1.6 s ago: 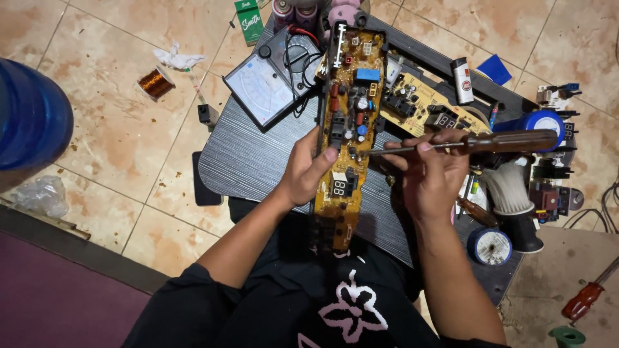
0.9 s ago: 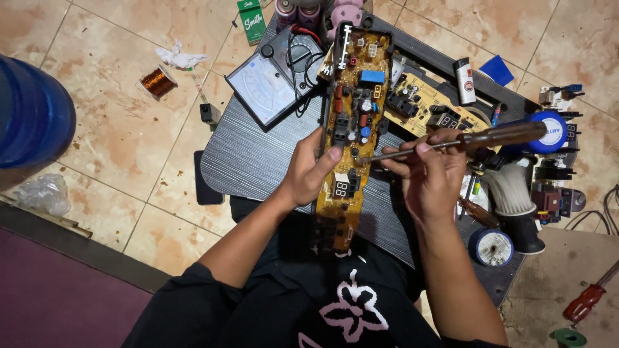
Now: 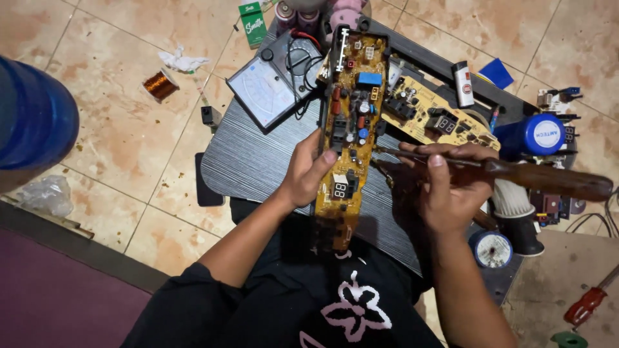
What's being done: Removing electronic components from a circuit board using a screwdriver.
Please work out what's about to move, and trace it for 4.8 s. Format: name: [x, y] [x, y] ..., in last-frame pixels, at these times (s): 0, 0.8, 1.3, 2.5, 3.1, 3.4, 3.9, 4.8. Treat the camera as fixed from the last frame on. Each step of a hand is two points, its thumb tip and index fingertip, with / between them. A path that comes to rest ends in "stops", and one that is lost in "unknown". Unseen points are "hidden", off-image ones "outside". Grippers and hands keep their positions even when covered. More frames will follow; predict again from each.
amber circuit board in black housing: [350, 140] [361, 143] [367, 151] [369, 152] [369, 153] [371, 152] [368, 149] [358, 141]
long screwdriver with brown handle: [484, 167] [503, 185] [520, 188] [471, 209] [493, 196] [532, 174] [534, 174] [485, 194]
left hand: [334, 152]/[344, 150] [341, 152]/[361, 147] [343, 171]/[356, 158] [359, 173]/[360, 160] [361, 175]/[361, 160] [359, 177]/[361, 163] [349, 171]/[360, 156] [339, 149]/[361, 134]
right hand: [431, 150]/[454, 153] [468, 167]/[479, 169] [492, 164]/[504, 168] [437, 162]/[450, 171] [450, 159]/[463, 168] [496, 156]/[502, 157] [499, 159]/[505, 163] [450, 175]/[456, 170]

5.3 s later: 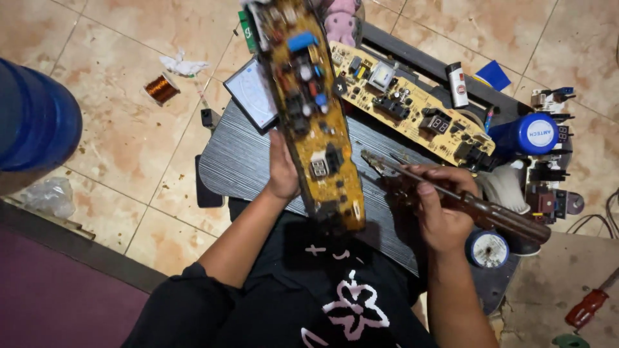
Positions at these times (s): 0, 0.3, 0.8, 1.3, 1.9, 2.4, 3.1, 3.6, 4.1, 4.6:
amber circuit board in black housing: [309, 111] [312, 101] [325, 114] [324, 136] [322, 133] [325, 135] [338, 141] [341, 140] [342, 148] [353, 169]
long screwdriver with brown handle: [455, 196] [448, 203] [440, 202] [435, 203] [428, 207] [424, 207] [423, 211] [421, 210] [447, 208] [489, 208]
left hand: [274, 132]/[316, 108] [249, 118]/[312, 74] [280, 135]/[308, 92] [323, 157]/[302, 114] [312, 149]/[302, 110] [319, 155]/[306, 112] [322, 158]/[323, 115] [321, 157]/[325, 115] [307, 156]/[324, 118] [304, 156]/[349, 137]
right hand: [423, 181]/[433, 175] [422, 182]/[429, 179] [412, 180]/[415, 177] [407, 185]/[404, 182] [399, 186]/[395, 185] [394, 185]/[392, 187] [399, 189]/[395, 186] [398, 189]/[395, 185] [416, 181]/[414, 177] [465, 185]/[451, 185]

